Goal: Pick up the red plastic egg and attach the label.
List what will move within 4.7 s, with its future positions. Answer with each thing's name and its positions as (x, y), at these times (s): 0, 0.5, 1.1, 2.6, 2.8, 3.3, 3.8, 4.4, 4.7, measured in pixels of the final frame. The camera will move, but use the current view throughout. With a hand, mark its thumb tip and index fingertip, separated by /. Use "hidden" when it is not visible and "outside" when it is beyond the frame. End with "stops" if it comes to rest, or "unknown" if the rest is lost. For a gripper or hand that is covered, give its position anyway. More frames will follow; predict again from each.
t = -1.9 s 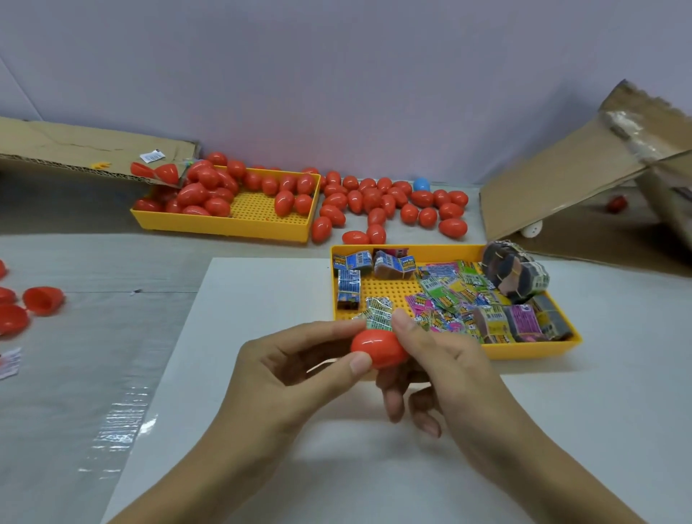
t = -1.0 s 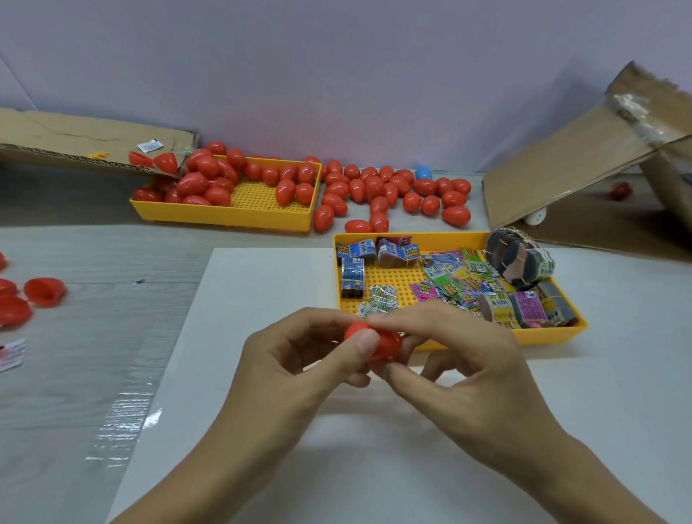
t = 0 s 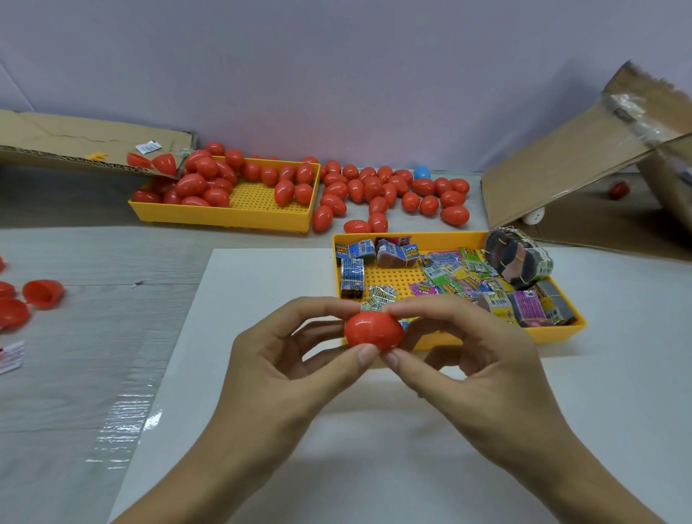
red plastic egg: (374, 330) (373, 332) (340, 314) (327, 348) (332, 352) (329, 336) (326, 346) stops
left hand: (373, 357)/(365, 310) (381, 366)/(366, 319) (352, 339)/(335, 295) (365, 341)/(372, 346) (377, 349)/(380, 352) (352, 346)/(374, 314) (362, 354)/(364, 351) (379, 368)/(370, 365) (376, 363)/(368, 357)
right hand: (387, 352)/(386, 306) (394, 347)/(388, 316) (385, 346)/(389, 342) (369, 368)/(379, 312) (373, 361)/(373, 319) (379, 383)/(373, 304) (405, 327)/(391, 294) (380, 368)/(371, 334) (388, 361)/(381, 334)

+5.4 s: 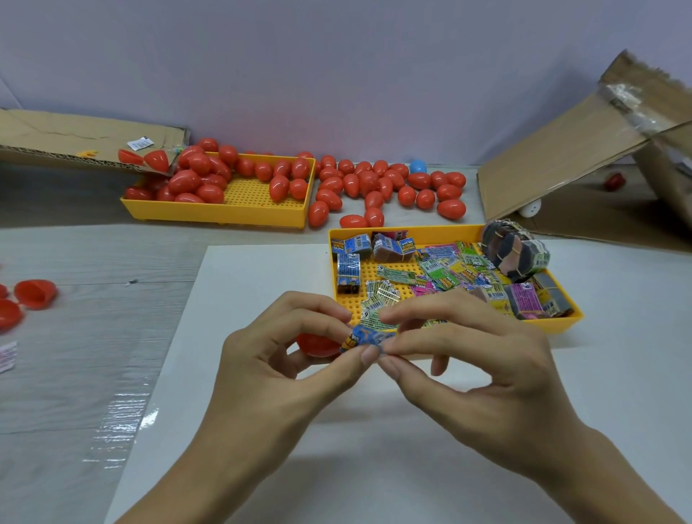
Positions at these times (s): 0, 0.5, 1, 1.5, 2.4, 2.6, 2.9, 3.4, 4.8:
red plastic egg: (320, 344) (333, 335) (339, 336) (351, 338) (354, 335) (354, 338) (354, 340) (351, 339) (345, 335)
blue sleeve label: (368, 338) (380, 351) (396, 339) (381, 331) (382, 332) (384, 335) (386, 332) (381, 335) (377, 325)
left hand: (372, 359)/(361, 347) (377, 355)/(391, 343) (352, 349)/(376, 308) (378, 358)/(361, 295) (372, 352)/(373, 304) (372, 357)/(373, 307) (373, 359)/(374, 304) (374, 356)/(375, 303) (361, 343)/(362, 304)
right hand: (385, 357)/(385, 350) (376, 367)/(380, 361) (396, 331)/(399, 342) (389, 348)/(383, 342) (385, 336)/(388, 362) (387, 336)/(384, 361) (391, 334)/(378, 352) (380, 338)/(382, 344) (396, 336)/(385, 291)

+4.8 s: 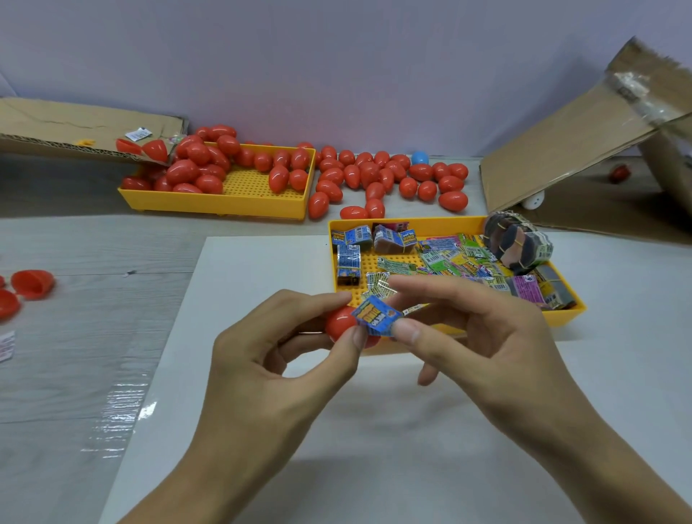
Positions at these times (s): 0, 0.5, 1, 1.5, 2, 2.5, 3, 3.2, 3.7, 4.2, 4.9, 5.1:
red plastic egg: (345, 325) (356, 336) (359, 338) (360, 342) (370, 342) (364, 333) (354, 334) (345, 335) (345, 345) (336, 331) (320, 329) (328, 333)
blue sleeve label: (377, 316) (389, 334) (395, 337) (397, 345) (414, 340) (406, 334) (394, 337) (391, 342) (394, 345) (377, 332) (360, 323) (368, 326)
left hand: (360, 334)/(362, 294) (371, 346)/(372, 301) (372, 348)/(368, 303) (378, 352)/(367, 311) (388, 357)/(376, 304) (379, 352)/(378, 300) (367, 343)/(386, 308) (375, 337)/(386, 317) (382, 352)/(385, 354) (364, 340)/(366, 338) (348, 324)/(354, 327) (358, 335)/(362, 342)
right hand: (396, 327)/(386, 281) (399, 323)/(394, 321) (391, 343)/(380, 326) (405, 339)/(403, 358) (402, 335)/(388, 321) (395, 329)/(398, 355) (391, 340)/(389, 333) (389, 341)/(386, 347) (396, 341)/(418, 333) (390, 335)/(424, 338) (401, 341)/(373, 321) (394, 351)/(371, 339)

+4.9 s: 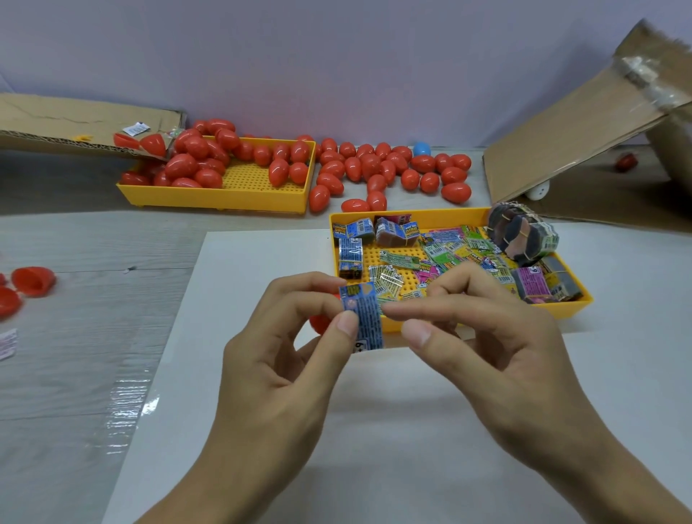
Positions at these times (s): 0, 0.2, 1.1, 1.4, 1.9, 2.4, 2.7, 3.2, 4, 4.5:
red plastic egg: (322, 323) (330, 327) (360, 321) (359, 318) (355, 319) (351, 322) (347, 320) (354, 331) (352, 328) (356, 321)
blue sleeve label: (362, 317) (371, 320) (408, 322) (395, 310) (389, 314) (381, 319) (382, 317) (391, 326) (390, 311) (404, 323)
left hand: (350, 317)/(356, 321) (360, 329)/(365, 336) (376, 337)/(364, 273) (375, 342)/(375, 292) (381, 341)/(371, 283) (372, 337)/(368, 280) (370, 331)/(366, 275) (378, 341)/(371, 292) (376, 341)/(373, 286) (376, 340)/(369, 283)
right hand: (405, 335)/(376, 314) (398, 345)/(374, 333) (415, 303)/(403, 323) (405, 308)/(404, 350) (405, 309)/(389, 341) (399, 317)/(383, 335) (403, 328)/(387, 323) (400, 337)/(390, 343) (387, 340)/(379, 344) (417, 315)/(411, 348)

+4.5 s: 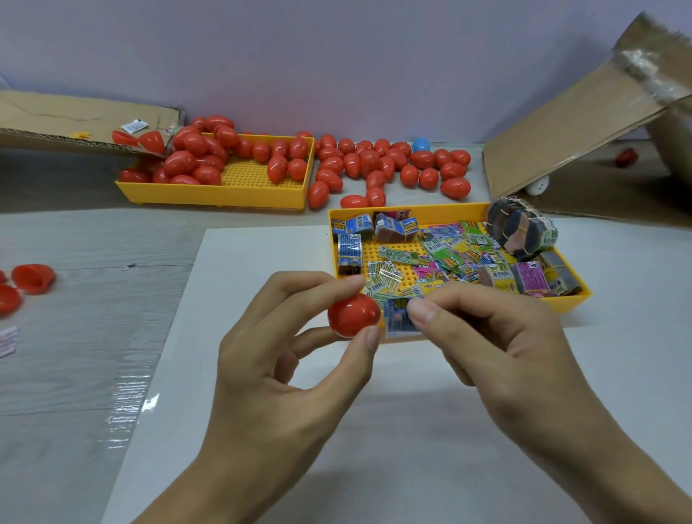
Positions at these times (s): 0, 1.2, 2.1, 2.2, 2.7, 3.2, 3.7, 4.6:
red plastic egg: (354, 314) (360, 318) (355, 324) (352, 320) (355, 318) (359, 320) (330, 298) (330, 296)
blue sleeve label: (401, 317) (400, 324) (391, 323) (389, 321) (393, 330) (408, 322) (354, 429) (354, 429)
left hand: (374, 333)/(367, 277) (375, 338)/(374, 278) (372, 338)/(372, 285) (367, 336)/(363, 276) (371, 337)/(370, 273) (374, 332)/(376, 279) (347, 309)/(345, 270) (342, 303)/(334, 267)
right hand: (414, 308)/(409, 341) (406, 303)/(414, 358) (404, 306)/(371, 310) (420, 305)/(377, 299) (403, 332)/(393, 314) (407, 314)/(398, 303) (466, 277)/(443, 266) (365, 286)/(381, 279)

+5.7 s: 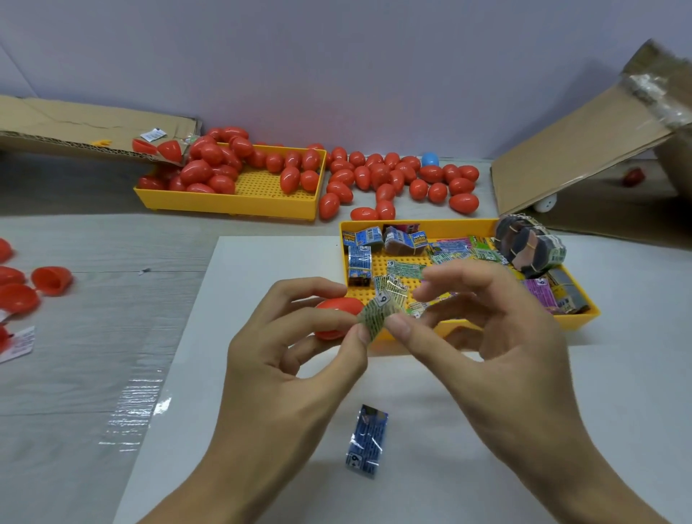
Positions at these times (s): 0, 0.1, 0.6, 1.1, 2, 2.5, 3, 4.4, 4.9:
red plastic egg: (338, 316) (337, 312) (349, 316) (352, 321) (347, 319) (345, 313) (341, 313) (353, 320) (366, 320)
green sleeve label: (377, 314) (375, 309) (388, 320) (382, 320) (382, 306) (371, 323) (376, 314) (396, 350) (416, 323)
left hand: (365, 329)/(375, 329) (365, 328)/(372, 325) (373, 333)/(379, 335) (412, 363)/(403, 332) (383, 330)/(389, 311) (372, 329)/(379, 327) (370, 330)/(373, 325) (390, 353)/(395, 338) (382, 342)/(378, 284)
right hand: (388, 329)/(415, 282) (380, 338)/(391, 297) (396, 331)/(395, 329) (385, 333)/(376, 319) (381, 371)/(405, 332) (384, 342)/(375, 311) (390, 330)/(390, 320) (408, 342)/(401, 352) (429, 316)/(424, 322)

